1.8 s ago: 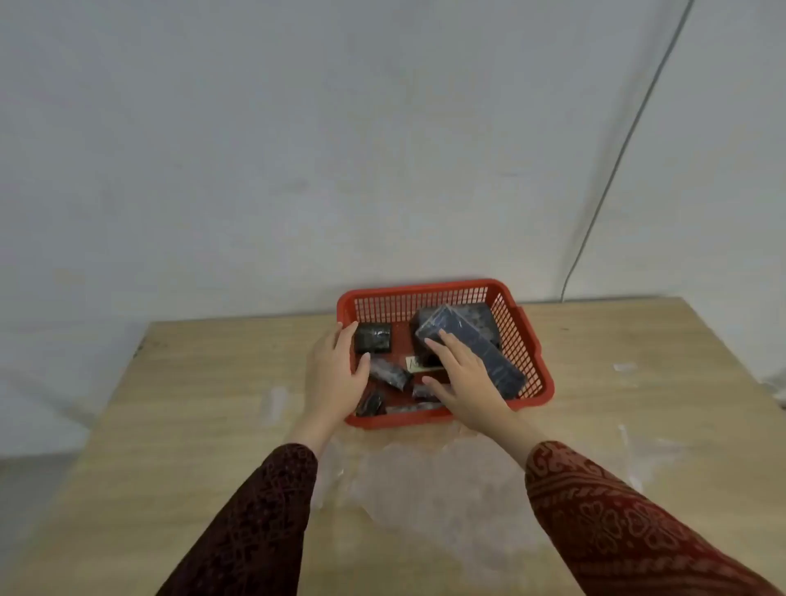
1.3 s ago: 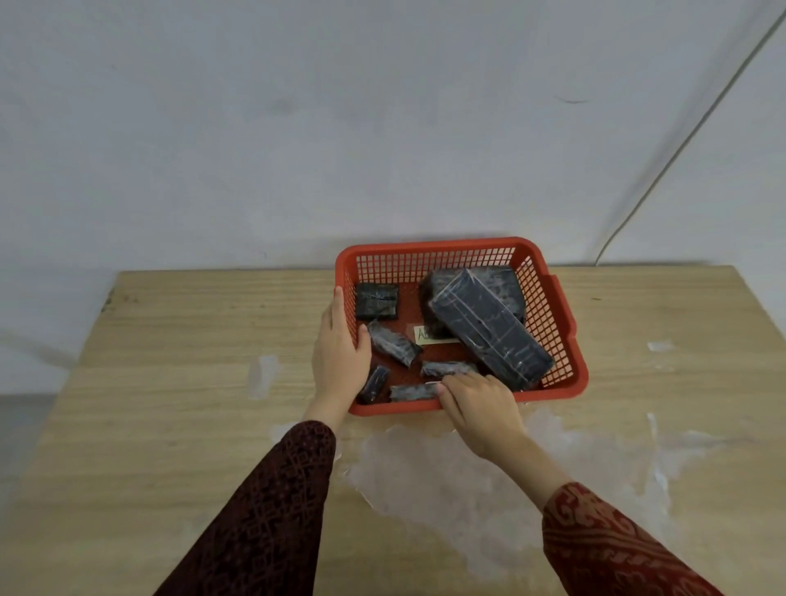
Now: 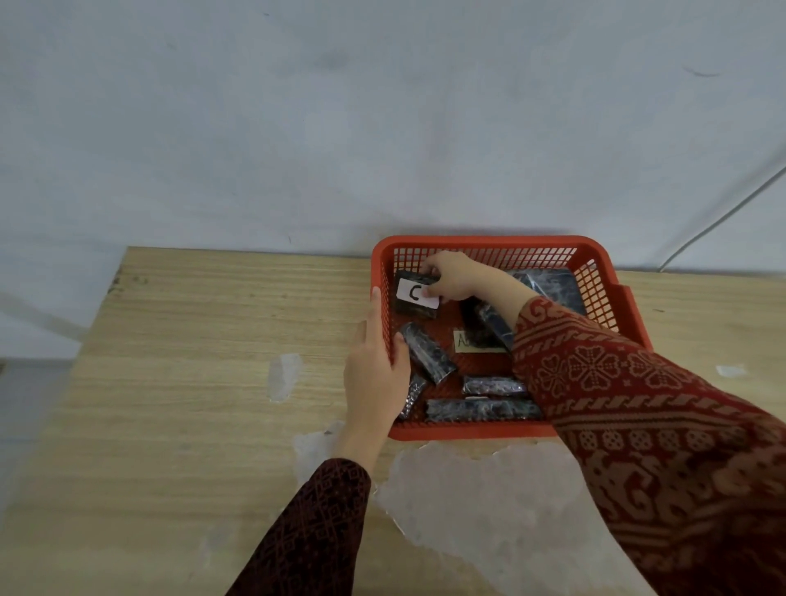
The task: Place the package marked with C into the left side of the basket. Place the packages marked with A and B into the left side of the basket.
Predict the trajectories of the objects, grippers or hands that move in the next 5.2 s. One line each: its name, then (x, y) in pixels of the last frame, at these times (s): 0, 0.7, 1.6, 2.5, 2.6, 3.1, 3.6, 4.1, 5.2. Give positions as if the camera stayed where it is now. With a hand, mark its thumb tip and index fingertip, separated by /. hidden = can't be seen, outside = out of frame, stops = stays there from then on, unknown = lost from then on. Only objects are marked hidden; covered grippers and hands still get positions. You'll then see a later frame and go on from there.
oblong black package with large C label: (426, 351) (426, 351) (441, 316) (412, 339) (407, 336) (413, 337) (417, 328) stops
large long black box package labeled A: (497, 320) (497, 320) (497, 320) (497, 320) (497, 320) (497, 320) (512, 323) (583, 297) (678, 430)
left hand: (400, 333)/(372, 284) (397, 333)/(371, 284) (395, 337)/(370, 284) (395, 336)/(370, 285) (396, 336)/(371, 285) (395, 338)/(373, 287) (402, 343)/(404, 315) (521, 425)/(503, 428) (451, 410)/(454, 395)
right hand: (424, 292)/(426, 274) (420, 307)/(415, 267) (429, 301)/(427, 302) (429, 335)/(418, 327) (426, 337)/(417, 325) (435, 353)/(426, 335) (527, 386)/(562, 314) (632, 388)/(712, 318) (515, 391)/(509, 367)

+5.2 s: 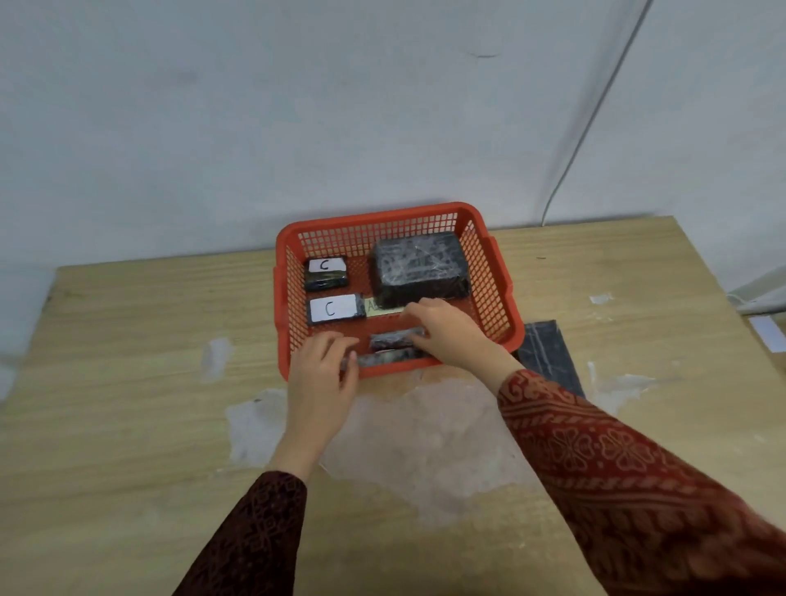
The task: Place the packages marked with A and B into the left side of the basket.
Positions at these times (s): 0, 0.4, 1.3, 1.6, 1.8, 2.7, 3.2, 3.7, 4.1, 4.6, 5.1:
slim small black package labeled A: (395, 338) (389, 339) (325, 320) (319, 317) stops
tiny black package labeled A: (325, 353) (325, 353) (325, 353) (325, 353) (324, 351) (344, 338) (331, 338) stops
long thin black package labeled B: (391, 356) (391, 356) (391, 356) (391, 356) (391, 356) (391, 356) (391, 356) (391, 356) (375, 361) (357, 344) (363, 362)
left hand: (348, 356)/(351, 345) (314, 344)/(303, 317) (307, 346)/(292, 315) (306, 346)/(283, 312) stops
right hand: (409, 337)/(404, 319) (401, 353)/(392, 332) (339, 328)/(340, 309) (340, 325)/(339, 305) (337, 344)/(319, 336) (346, 338)/(348, 327) (339, 338)/(337, 323) (360, 350)/(358, 332) (399, 363)/(391, 350) (377, 349)/(378, 347) (367, 359)/(363, 356)

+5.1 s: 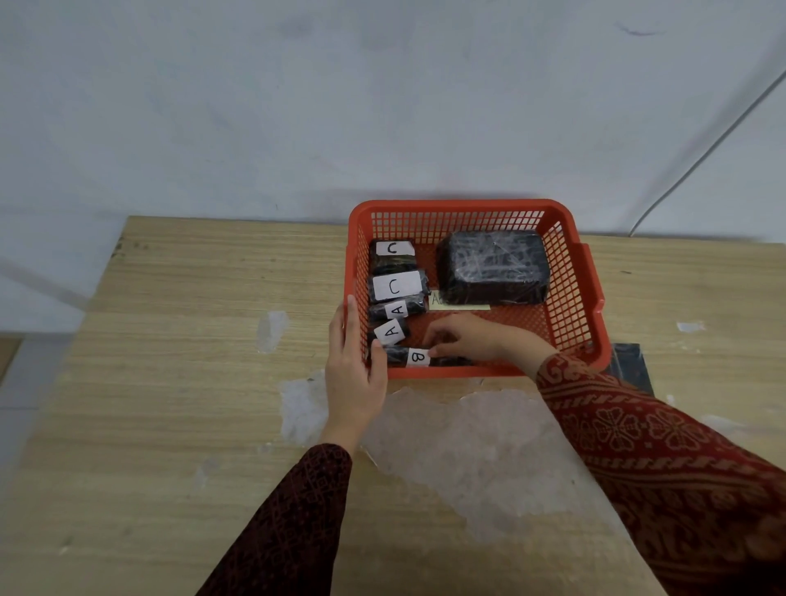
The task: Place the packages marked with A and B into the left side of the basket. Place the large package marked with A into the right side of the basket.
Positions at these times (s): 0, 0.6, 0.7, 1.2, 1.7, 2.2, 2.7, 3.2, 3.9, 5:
large wide black package labeled A: (494, 265) (494, 265) (494, 265) (494, 265) (495, 264) (510, 242) (506, 289) (523, 298) (496, 264) (504, 250)
large long black box package labeled A: (629, 370) (629, 370) (629, 370) (629, 370) (629, 370) (629, 370) (629, 370) (629, 370) (629, 370) (646, 416)
left hand: (376, 336)/(350, 295) (372, 335)/(347, 295) (372, 335)/(347, 294) (377, 330)/(355, 293) (478, 274)/(455, 240) (463, 216)/(456, 221) (483, 284)/(466, 256) (518, 261)/(485, 232) (465, 271)/(444, 262) (662, 355)/(674, 326)
right hand: (429, 355)/(424, 350) (422, 351)/(421, 339) (411, 345)/(409, 329) (435, 315)/(430, 299) (508, 298)/(541, 258) (542, 264)/(563, 199) (558, 265)/(539, 258) (556, 251)/(547, 212) (526, 287)/(564, 277) (607, 467)/(657, 434)

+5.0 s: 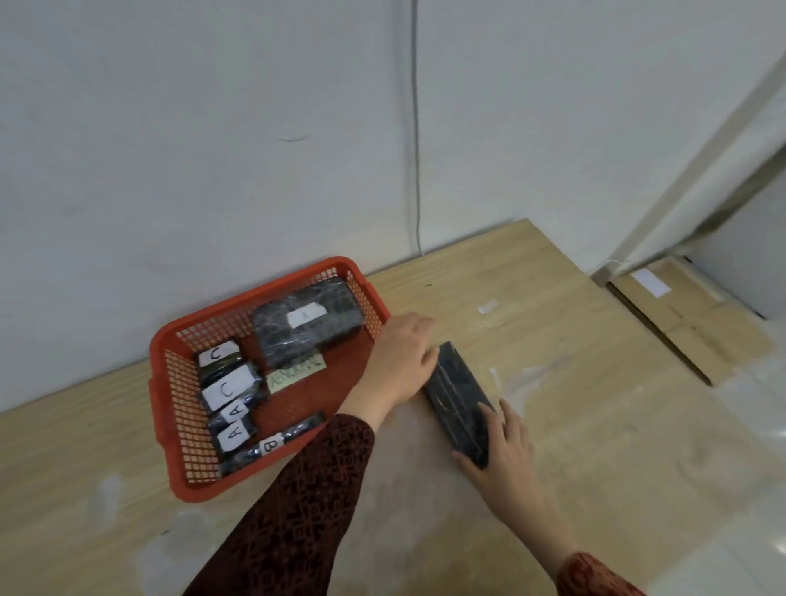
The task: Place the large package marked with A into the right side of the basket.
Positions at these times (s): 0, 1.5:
large long black box package labeled A: (459, 401) (306, 365)
left hand: (440, 350)/(442, 321) (270, 384)/(259, 383)
right hand: (457, 458)/(481, 408) (348, 355)/(367, 311)

